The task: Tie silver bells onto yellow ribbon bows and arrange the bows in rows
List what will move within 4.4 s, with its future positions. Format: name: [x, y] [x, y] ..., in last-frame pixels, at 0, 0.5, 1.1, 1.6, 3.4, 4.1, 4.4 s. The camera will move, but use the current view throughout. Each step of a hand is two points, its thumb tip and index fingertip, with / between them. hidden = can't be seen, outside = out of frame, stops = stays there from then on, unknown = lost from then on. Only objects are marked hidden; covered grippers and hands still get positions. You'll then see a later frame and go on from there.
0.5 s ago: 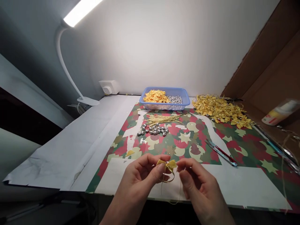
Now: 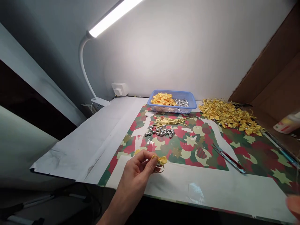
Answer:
yellow ribbon bow with silver bell: [161, 162] [171, 170] [170, 175] [173, 172] [165, 169] [161, 172] [160, 175]
left hand: [161, 156]/[159, 165] [170, 162]/[170, 172] [170, 172]/[169, 180] [169, 170]/[170, 167] [165, 170]/[169, 179] [164, 176]/[163, 187] [162, 167]/[161, 178]

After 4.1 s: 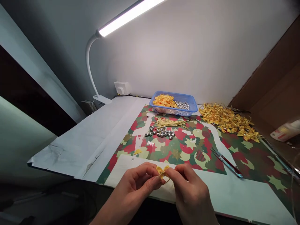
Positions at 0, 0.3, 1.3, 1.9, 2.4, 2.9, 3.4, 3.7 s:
yellow ribbon bow with silver bell: [162, 172] [160, 176] hidden [166, 178] [163, 175] [164, 177] [162, 181] [162, 178]
needle with yellow thread: hidden hidden hidden [181, 171] [173, 182] [169, 188] [179, 175] [181, 167]
left hand: [165, 175]/[164, 186] [163, 167]/[161, 178] [164, 174]/[166, 184] [165, 172]/[162, 182] [162, 168]/[161, 178] [164, 172]/[161, 183] [161, 176]/[156, 185] [154, 175]/[152, 183]
right hand: [176, 176]/[165, 173] [174, 177]/[163, 175] [169, 177]/[158, 174] [199, 152]/[199, 154] [184, 179]/[174, 168] [179, 176]/[175, 191] [189, 157]/[176, 147] [195, 150]/[185, 138]

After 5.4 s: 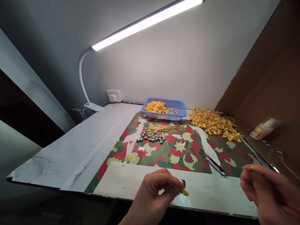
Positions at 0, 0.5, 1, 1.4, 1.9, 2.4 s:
yellow ribbon bow with silver bell: [183, 188] [192, 190] [189, 175] [191, 186] [174, 187] [166, 176]
needle with yellow thread: [216, 184] [224, 201] [238, 184] [203, 178] [197, 183] [206, 183]
left hand: [181, 185]/[186, 192] [187, 184]/[195, 196] [188, 174]/[189, 176] [190, 185]/[192, 182] [178, 186]/[176, 182] [165, 179]/[170, 175]

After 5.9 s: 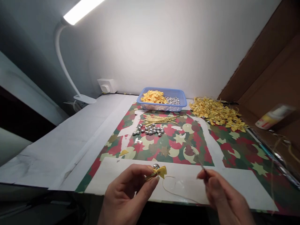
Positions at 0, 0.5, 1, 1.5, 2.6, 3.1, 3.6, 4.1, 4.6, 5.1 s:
yellow ribbon bow with silver bell: [158, 172] [175, 170] [178, 173] [177, 173] [182, 170] [181, 172] [177, 173] [173, 173] [176, 172] [169, 174]
red-handled thread snips: [204, 171] [227, 149] [224, 148] stops
needle with yellow thread: [180, 196] hidden hidden hidden hidden hidden hidden hidden [165, 191] hidden
left hand: [156, 178]/[151, 177] [176, 168]/[168, 152] [175, 176]/[169, 158] [175, 174]/[182, 186] [172, 183]/[174, 181] [155, 177]/[160, 174] [179, 186]/[178, 157] [175, 176]/[171, 171] [166, 166]/[176, 181] [170, 166]/[168, 179]
right hand: [208, 176]/[197, 180] [248, 153]/[247, 146] [187, 175]/[181, 184] [186, 179]/[183, 191] [187, 178]/[186, 185] [188, 180]/[186, 191] [188, 182]/[182, 186] [190, 182]/[181, 170] [186, 176]/[178, 181] [182, 185]/[174, 171]

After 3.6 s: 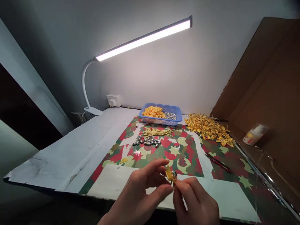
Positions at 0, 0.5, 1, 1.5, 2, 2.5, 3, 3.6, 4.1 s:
yellow ribbon bow with silver bell: [171, 176] [167, 173] [170, 174] [164, 175] [169, 185] [172, 183] [196, 164] [187, 181] [180, 180]
needle with yellow thread: hidden hidden [160, 188] hidden hidden hidden [207, 191] [194, 198] [189, 196]
left hand: [171, 185]/[172, 162] [168, 174]/[165, 171] [162, 166]/[169, 180] [165, 167]/[163, 179] [168, 177]/[167, 188] [172, 176]/[171, 184] [167, 177]/[169, 177] [188, 178]/[191, 181] [177, 179]/[175, 180]
right hand: [179, 184]/[174, 187] [180, 182]/[175, 174] [177, 178]/[172, 183] [174, 185]/[168, 173] [179, 174]/[178, 188] [180, 172]/[180, 185] [203, 153]/[201, 165] [210, 170]/[203, 174] [202, 174]/[198, 183]

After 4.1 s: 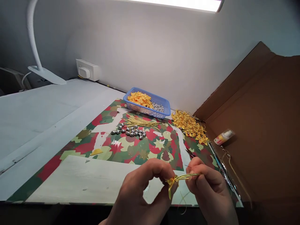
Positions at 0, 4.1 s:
needle with yellow thread: [183, 200] [151, 203]
left hand: [171, 181]/[172, 184] [103, 203]/[93, 210]
right hand: [196, 175]/[191, 184] [180, 166]/[171, 167]

